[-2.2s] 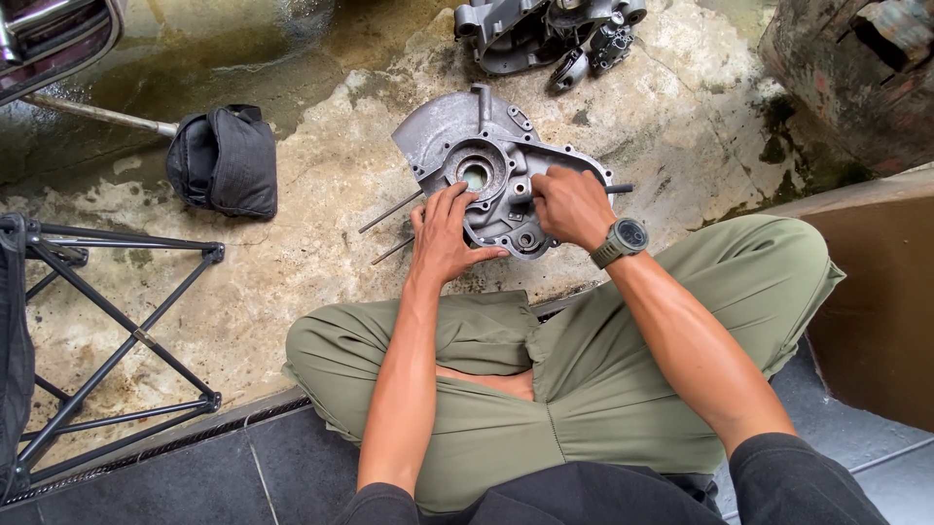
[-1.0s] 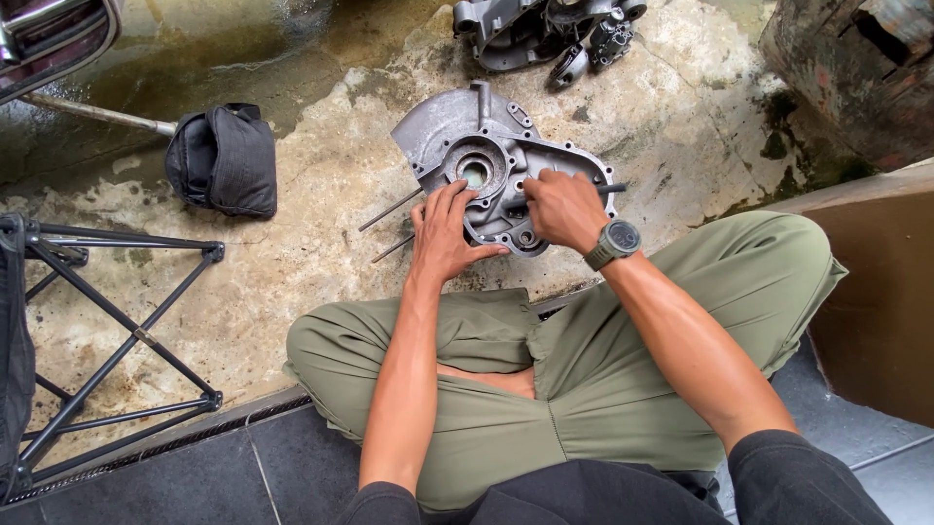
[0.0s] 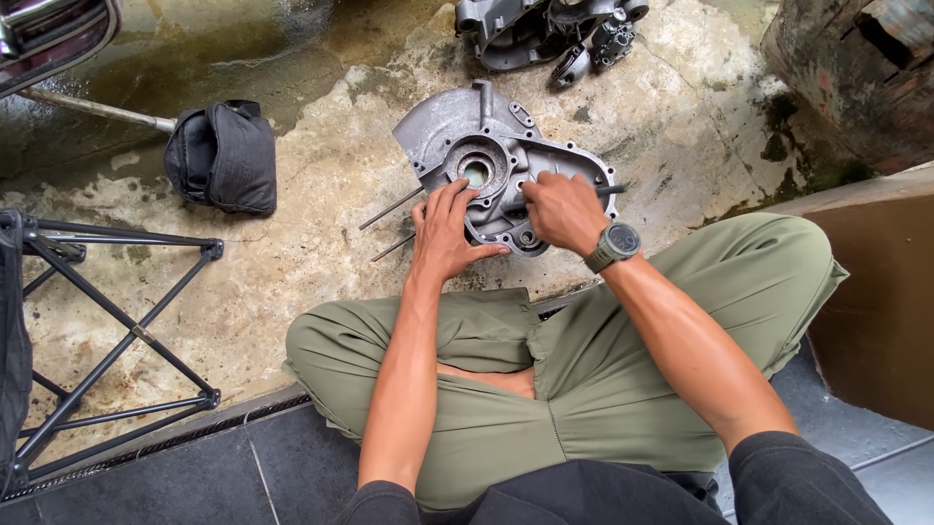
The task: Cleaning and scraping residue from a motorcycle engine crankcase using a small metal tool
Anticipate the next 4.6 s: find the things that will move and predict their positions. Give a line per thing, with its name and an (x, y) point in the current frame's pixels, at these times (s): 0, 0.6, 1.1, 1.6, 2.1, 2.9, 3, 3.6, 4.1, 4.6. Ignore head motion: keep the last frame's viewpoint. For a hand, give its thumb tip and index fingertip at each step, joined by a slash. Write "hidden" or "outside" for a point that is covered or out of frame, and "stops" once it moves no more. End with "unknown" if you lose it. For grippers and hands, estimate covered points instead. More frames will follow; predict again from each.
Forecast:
thin dark metal scraping tool: (606, 190) (604, 195) (616, 184) (609, 191) (615, 186) (603, 192) (604, 190) (599, 193) (595, 192) (581, 196)
left hand: (507, 252)/(479, 195) (509, 252)/(479, 195) (508, 252)/(479, 193) (508, 252)/(479, 193) (509, 253)/(479, 194) (506, 252)/(477, 193) (506, 253)/(477, 194) (507, 247)/(478, 190) (511, 238)/(476, 179) (502, 239)/(468, 178)
right hand: (533, 204)/(533, 201) (531, 207)/(530, 208) (542, 193)/(544, 191) (537, 204)/(538, 203) (542, 195)/(545, 193) (531, 204)/(531, 205) (533, 202)/(532, 202) (529, 202)/(527, 197) (532, 189)/(525, 182) (517, 194)/(514, 188)

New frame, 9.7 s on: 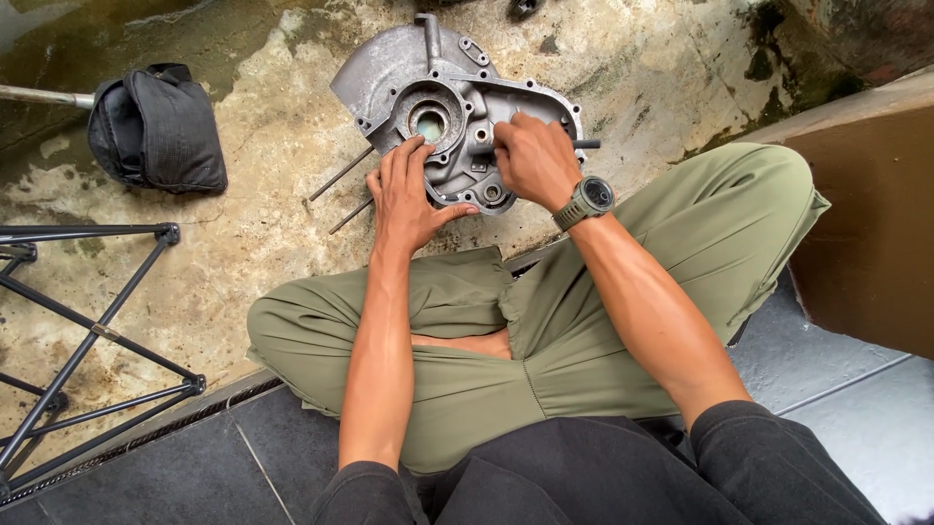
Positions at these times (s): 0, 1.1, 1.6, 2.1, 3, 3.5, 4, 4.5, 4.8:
thin dark metal scraping tool: (582, 144) (574, 141) (575, 83) (577, 80) (607, 139) (582, 125) (610, 146) (561, 139) (564, 136)
right hand: (502, 148)/(503, 152) (495, 148)/(497, 149) (504, 119)/(499, 121) (498, 114)/(500, 128) (525, 124)/(527, 124) (512, 124)/(507, 132) (540, 109)/(537, 115) (538, 134)/(536, 141) (547, 127)/(538, 136)

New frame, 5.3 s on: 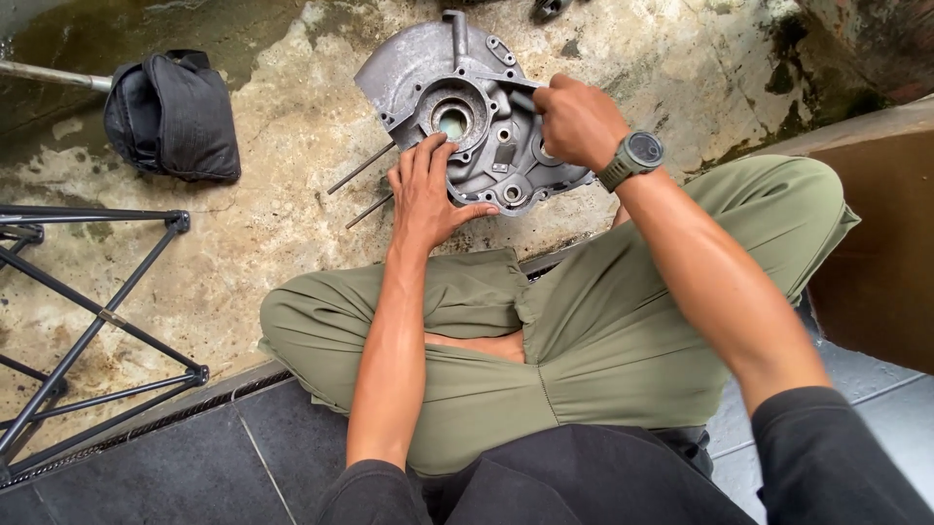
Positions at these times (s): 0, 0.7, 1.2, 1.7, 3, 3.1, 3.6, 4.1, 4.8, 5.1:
thin dark metal scraping tool: (575, 122) (639, 61) (637, 67) (646, 72) (572, 157) (567, 142) (629, 203) (568, 154) (677, 105) (667, 111)
right hand: (549, 109)/(544, 115) (582, 107)/(566, 114) (575, 108)/(558, 124) (571, 115)/(561, 126) (598, 172)/(600, 177) (594, 154)/(593, 160) (586, 159)/(596, 166) (596, 157)/(594, 162) (597, 153)/(596, 164) (590, 157)/(589, 175)

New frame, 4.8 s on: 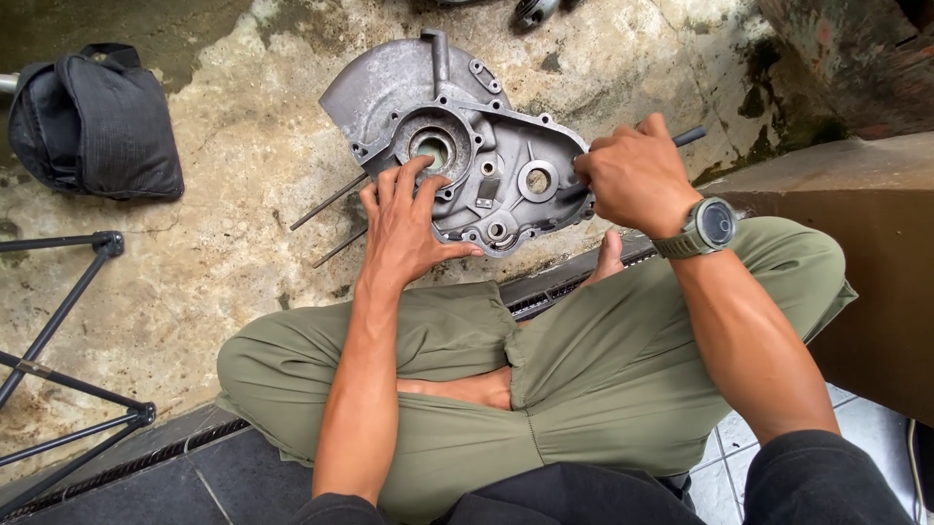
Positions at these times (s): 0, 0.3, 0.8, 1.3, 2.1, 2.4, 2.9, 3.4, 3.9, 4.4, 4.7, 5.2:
thin dark metal scraping tool: (683, 139) (672, 144) (668, 143) (624, 165) (628, 159) (624, 155) (628, 145) (603, 155) (609, 162) (583, 175) (588, 169) (542, 207)
right hand: (596, 181)/(594, 191) (589, 185)/(586, 201) (583, 187)/(583, 197) (546, 215)/(545, 221) (554, 203)/(551, 216) (552, 196)/(546, 211) (543, 182)/(543, 189) (523, 189)/(514, 194) (531, 195)/(521, 198) (515, 207)/(505, 213) (519, 203)/(507, 207) (514, 216)/(496, 213)

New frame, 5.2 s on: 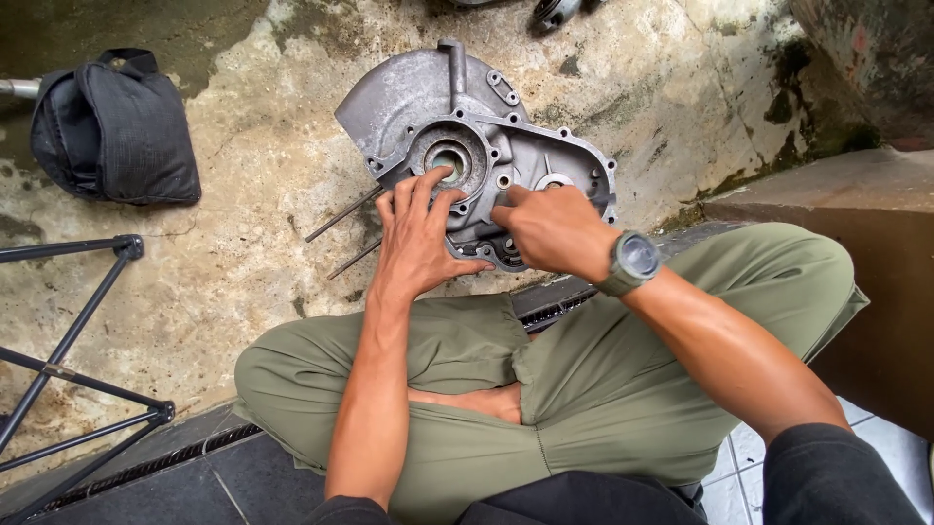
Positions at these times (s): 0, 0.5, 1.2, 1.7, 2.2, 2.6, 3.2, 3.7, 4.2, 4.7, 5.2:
thin dark metal scraping tool: (555, 214) (613, 182) (609, 177) (623, 169) (618, 129) (619, 119) (618, 121) (631, 133) (627, 152) (642, 143) (665, 153)
right hand: (526, 223)/(507, 219) (531, 214)/(517, 217) (537, 210)/(521, 213) (543, 195)/(531, 200) (544, 163)/(528, 161) (541, 158)/(531, 160) (542, 160)/(531, 164) (550, 151)/(541, 157) (550, 162)/(534, 167) (565, 160)/(550, 166) (578, 146)/(566, 150)

